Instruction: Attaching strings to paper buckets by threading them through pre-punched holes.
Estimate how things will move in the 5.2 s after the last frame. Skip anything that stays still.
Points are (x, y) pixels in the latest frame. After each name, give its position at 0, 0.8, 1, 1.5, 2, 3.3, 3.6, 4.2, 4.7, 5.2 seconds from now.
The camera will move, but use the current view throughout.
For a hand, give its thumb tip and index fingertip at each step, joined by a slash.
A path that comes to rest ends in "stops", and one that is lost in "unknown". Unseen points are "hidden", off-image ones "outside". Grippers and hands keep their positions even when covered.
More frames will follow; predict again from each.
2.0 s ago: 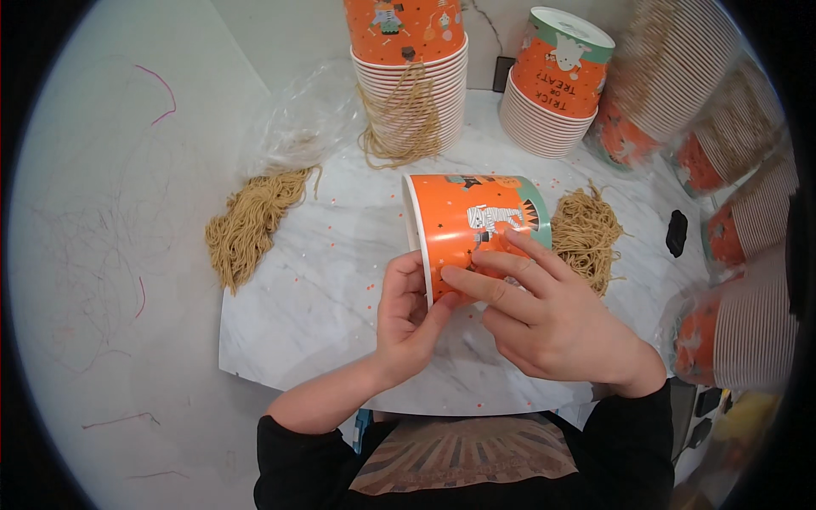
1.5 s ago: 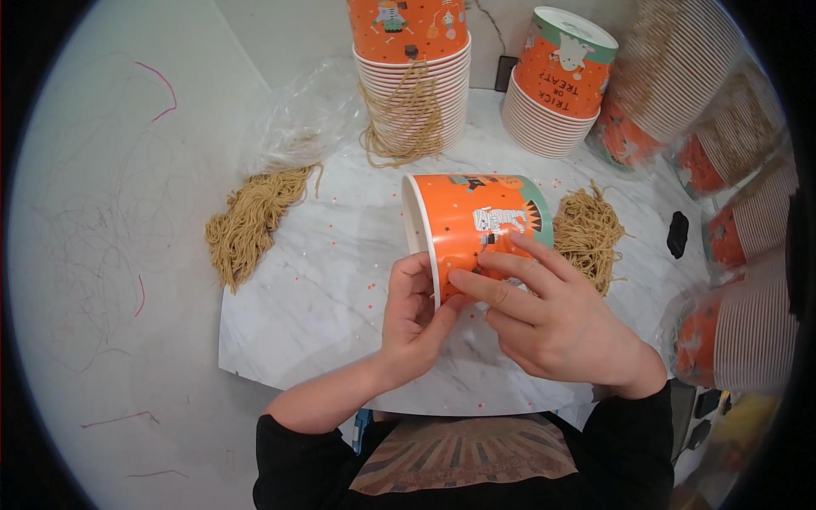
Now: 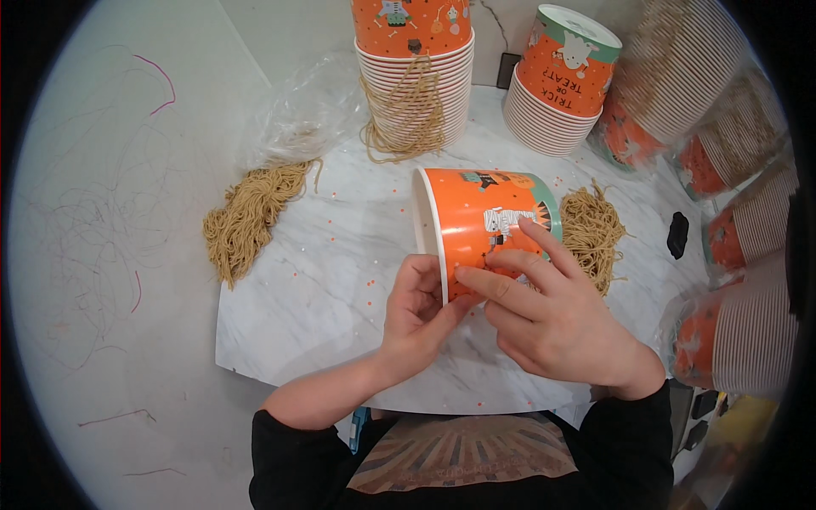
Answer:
orange Halloween paper bucket: (485, 231) (488, 229) (484, 231) (478, 232) (474, 238) (470, 239) (469, 238) (470, 239) (468, 238) (464, 284)
left hand: (463, 302)/(450, 260) (463, 302)/(461, 272) (458, 300)/(453, 289) (428, 275)/(437, 259) (453, 301)/(460, 291) (451, 298)/(458, 272) (452, 298)/(460, 274) (453, 300)/(462, 277) (452, 297)/(459, 281) (432, 291)/(435, 287)
right hand: (506, 329)/(498, 309) (515, 325)/(518, 317) (511, 328)/(504, 309) (500, 303)/(501, 286) (494, 306)/(496, 282) (495, 301)/(492, 286) (497, 302)/(494, 288) (497, 304)/(492, 287) (499, 304)/(492, 286) (512, 288)/(507, 273)

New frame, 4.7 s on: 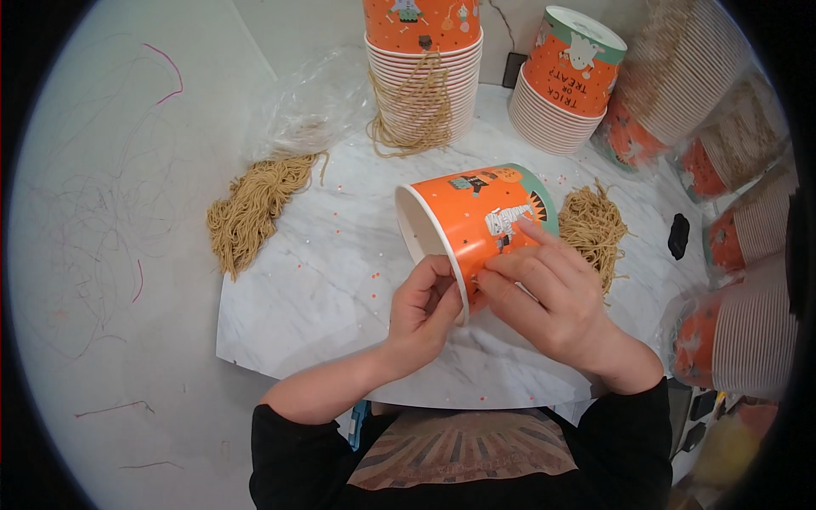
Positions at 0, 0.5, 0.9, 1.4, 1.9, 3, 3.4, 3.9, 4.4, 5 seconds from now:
orange Halloween paper bucket: (474, 231) (471, 275) (514, 374) (521, 373) (528, 384) (525, 361) (527, 352) stops
tan twine string: (476, 279) (486, 273) (503, 281) (489, 276) hidden (420, 320) (465, 237) (467, 243) (476, 233) (473, 239)
left hand: (457, 290)/(464, 274) (439, 281)/(443, 277) (471, 285)/(476, 275) (479, 268)/(479, 255) (495, 302)/(530, 248) (478, 289)/(508, 241) (472, 252)/(464, 247) (477, 257)/(476, 248) (491, 247)/(487, 235) (495, 257)/(501, 241)
right hand: (504, 296)/(498, 277) (518, 280)/(514, 265) (532, 272)/(517, 264) (504, 296)/(502, 280) (518, 323)/(513, 317) (515, 296)/(511, 288) (525, 273)/(522, 265) (521, 247)/(515, 247) (526, 246)/(521, 231) (537, 257)/(540, 238)

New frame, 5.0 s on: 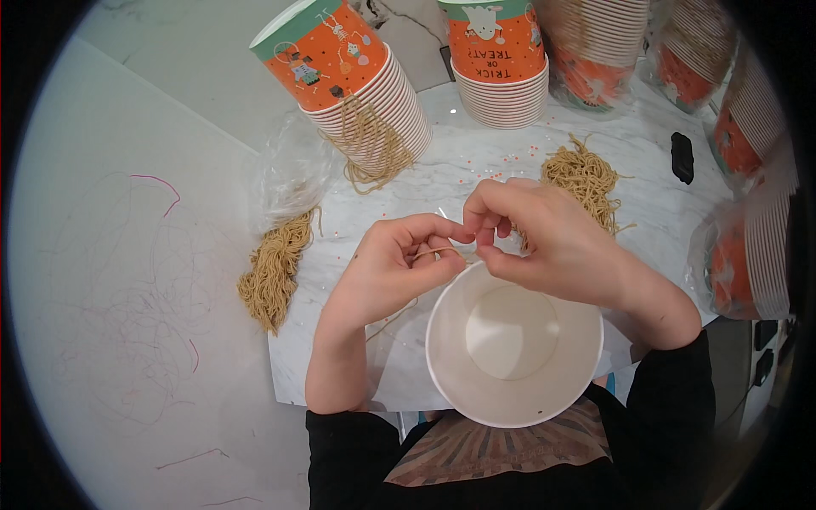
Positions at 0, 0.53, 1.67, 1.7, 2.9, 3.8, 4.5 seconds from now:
tan twine string: (427, 252) (415, 303) (418, 293) (418, 293) (410, 306) (422, 291) (408, 307)
left hand: (457, 261)/(463, 242) (458, 252)/(464, 244) (455, 247)/(456, 244) (457, 246)/(457, 243) (460, 248)/(469, 230) (461, 253)/(468, 241) (465, 240)/(473, 227)
right hand: (492, 249)/(485, 232) (481, 252)/(479, 246) (476, 265)/(486, 254) (478, 263)/(487, 253) (486, 248)/(490, 238) (486, 272)/(489, 264) (491, 266)/(493, 255)

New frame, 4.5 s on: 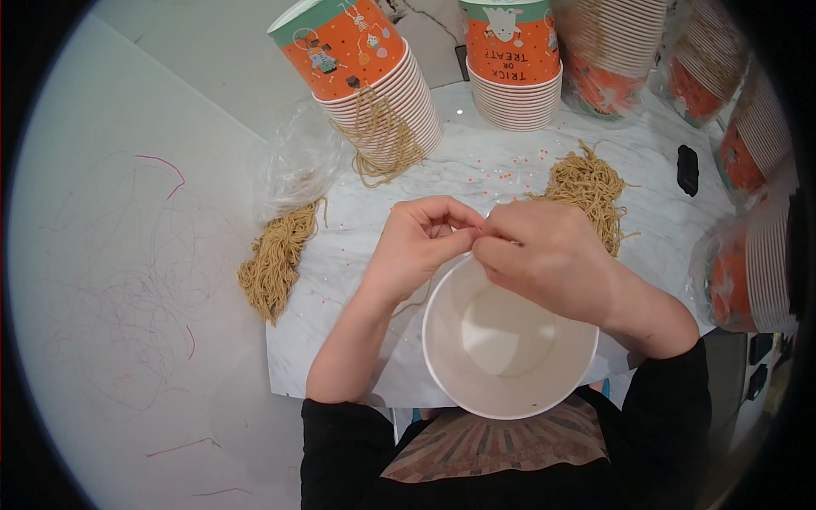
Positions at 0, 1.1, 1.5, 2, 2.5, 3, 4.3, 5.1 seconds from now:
orange Halloween paper bucket: (510, 330) (512, 309) (513, 309) (514, 312) (511, 314) stops
tan twine string: (414, 302) (487, 218) (485, 214) (489, 217) (488, 222) (486, 230) (410, 305) (421, 290)
left hand: (475, 238)/(483, 226) (477, 214)/(475, 204) (480, 212)/(472, 204) (482, 216)/(475, 207) (459, 227)/(469, 227) (475, 226)/(475, 224) (466, 218)/(466, 219) (459, 210)/(457, 213)
right hand: (501, 265)/(503, 254) (496, 213)/(504, 205) (497, 221)/(501, 208) (501, 217)/(503, 210) (495, 219)/(494, 223) (498, 225)/(497, 217) (493, 224)/(495, 217) (493, 235)/(499, 227)

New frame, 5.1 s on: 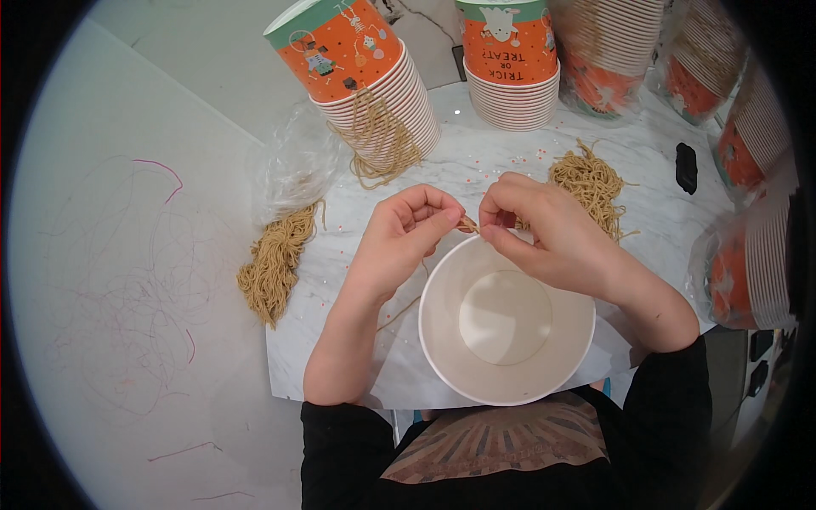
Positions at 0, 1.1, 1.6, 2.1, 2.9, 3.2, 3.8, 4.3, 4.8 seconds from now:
orange Halloween paper bucket: (506, 317) (509, 323) (510, 326) stops
left hand: (458, 210)/(456, 213) (469, 238)/(472, 225) (455, 226)/(460, 228) (450, 239)/(452, 242) (452, 237)/(449, 242) (454, 240)/(451, 244) (460, 231)/(465, 228) (455, 220)/(449, 207) (452, 217)/(443, 202)
right hand: (492, 235)/(498, 227) (487, 246)/(495, 233) (488, 240)/(498, 234) (487, 248)/(497, 238) (502, 247)/(509, 242) (504, 250)/(508, 242) (488, 231)/(490, 231) (482, 229)/(482, 231) (475, 229)/(475, 231)

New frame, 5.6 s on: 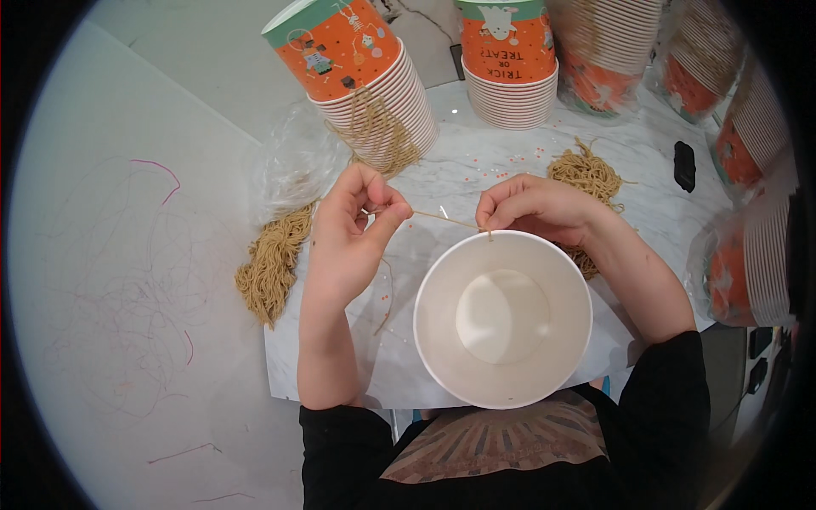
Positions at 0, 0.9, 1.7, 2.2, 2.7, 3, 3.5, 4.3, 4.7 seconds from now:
orange Halloween paper bucket: (502, 319) (494, 342) (471, 318) (429, 270) (437, 290) stops
tan twine string: (388, 261) (423, 266) (521, 168) (369, 219) (502, 230) (497, 217) (485, 189) (472, 248) (460, 288)
left hand: (405, 206)/(381, 202) (420, 206)/(417, 194) (420, 258)/(429, 234) (364, 232)/(365, 214) (386, 234)/(377, 228) (390, 229)/(370, 219) (399, 235)/(394, 213) (456, 283)/(452, 279) (442, 298)/(434, 293)
right hand: (490, 229)/(486, 232) (471, 237)/(466, 263) (642, 64)/(611, 45) (696, 68)/(664, 32) (519, 244)/(521, 234) (513, 256)/(508, 252) (514, 168)/(520, 179) (489, 270)/(470, 203) (483, 287)/(482, 281)

